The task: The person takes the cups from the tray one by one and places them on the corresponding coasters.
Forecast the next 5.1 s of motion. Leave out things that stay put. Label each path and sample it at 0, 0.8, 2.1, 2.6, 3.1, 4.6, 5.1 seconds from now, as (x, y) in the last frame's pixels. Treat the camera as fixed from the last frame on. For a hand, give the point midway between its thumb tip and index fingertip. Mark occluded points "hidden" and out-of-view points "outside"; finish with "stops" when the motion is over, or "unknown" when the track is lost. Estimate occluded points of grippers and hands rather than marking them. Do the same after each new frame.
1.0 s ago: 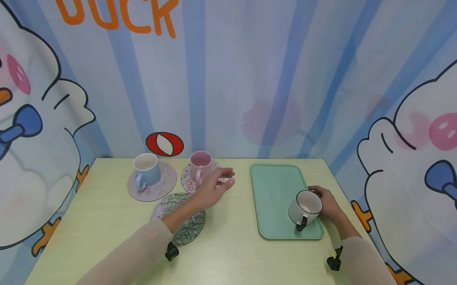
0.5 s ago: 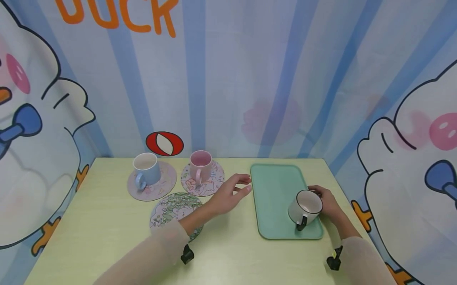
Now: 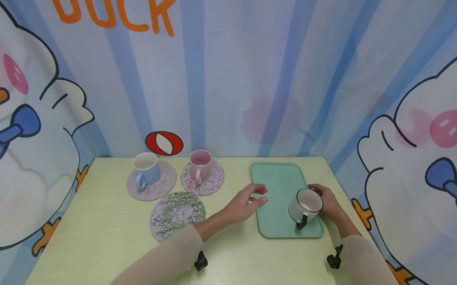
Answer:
white mug with black rim and handle: (306, 207) (306, 207) (306, 206) (306, 209) (302, 214) (293, 210) (283, 200)
left hand: (263, 189) (286, 210) (297, 217) (290, 214) (284, 211) (274, 206) (266, 197)

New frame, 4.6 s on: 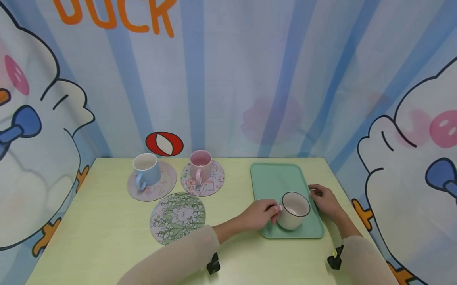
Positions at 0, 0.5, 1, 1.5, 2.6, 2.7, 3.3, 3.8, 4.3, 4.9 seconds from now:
white mug with black rim and handle: (293, 211) (284, 200) (270, 194) (253, 190) (216, 186) (214, 186) (197, 190) (186, 194) (181, 196) (174, 198)
left hand: (274, 206) (266, 198) (254, 192) (238, 188) (203, 185) (201, 185) (185, 190) (174, 193) (169, 195) (163, 200)

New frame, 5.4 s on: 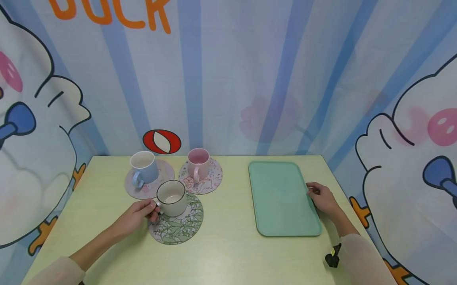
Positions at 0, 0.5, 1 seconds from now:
left hand: (162, 203) (168, 211) (174, 214)

